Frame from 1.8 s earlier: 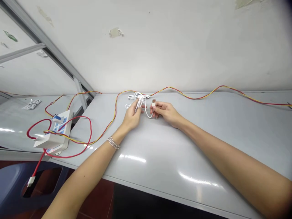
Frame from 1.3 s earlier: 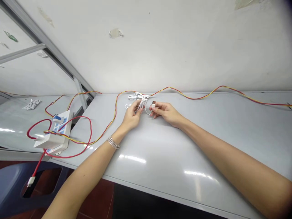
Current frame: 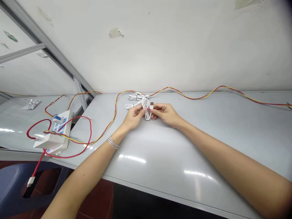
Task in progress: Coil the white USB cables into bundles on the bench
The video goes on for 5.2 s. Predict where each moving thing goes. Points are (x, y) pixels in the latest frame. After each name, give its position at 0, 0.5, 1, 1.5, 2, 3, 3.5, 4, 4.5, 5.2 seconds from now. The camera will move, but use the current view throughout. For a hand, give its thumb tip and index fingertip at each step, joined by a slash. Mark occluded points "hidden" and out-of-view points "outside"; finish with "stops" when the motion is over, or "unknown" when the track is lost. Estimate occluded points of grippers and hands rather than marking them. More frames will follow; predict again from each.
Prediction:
left hand: (150, 110)/(152, 106) (151, 111)/(153, 110) (151, 111)/(151, 112) (152, 113)/(152, 110) (153, 113)/(151, 108) (148, 108)/(143, 104) (147, 106)/(141, 103) (148, 107)/(141, 103) (150, 110)/(143, 104) (152, 113)/(145, 105)

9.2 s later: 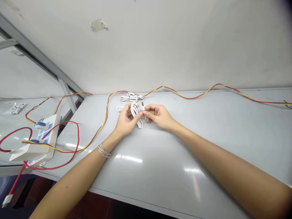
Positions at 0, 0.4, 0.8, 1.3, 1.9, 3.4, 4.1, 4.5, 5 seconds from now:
left hand: (144, 113)/(138, 107) (144, 113)/(139, 107) (144, 114)/(139, 111) (144, 114)/(142, 114) (145, 116)/(144, 115) (144, 114)/(142, 115) (144, 120)/(143, 107) (143, 116)/(140, 105) (144, 116)/(140, 105)

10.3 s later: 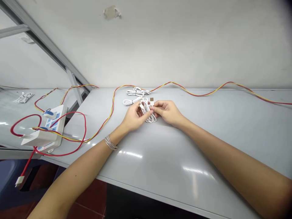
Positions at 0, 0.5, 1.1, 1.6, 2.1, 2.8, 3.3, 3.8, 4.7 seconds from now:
left hand: (154, 112)/(150, 105) (154, 112)/(150, 105) (154, 112)/(150, 106) (154, 112)/(150, 105) (154, 112)/(150, 105) (154, 112)/(150, 104) (150, 107)/(145, 99) (148, 108)/(145, 102) (147, 108)/(145, 101)

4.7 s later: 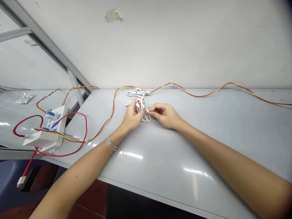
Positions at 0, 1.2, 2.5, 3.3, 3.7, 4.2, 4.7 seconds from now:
left hand: (148, 109)/(145, 102) (143, 105)/(141, 101) (147, 107)/(144, 102) (151, 108)/(150, 104) (146, 108)/(149, 106) (148, 106)/(145, 96) (149, 106)/(143, 98)
right hand: (147, 113)/(149, 116) (152, 111)/(147, 113) (151, 109)/(149, 113) (150, 109)/(149, 112) (149, 110)/(149, 111) (149, 110)/(151, 111) (148, 110)/(154, 110)

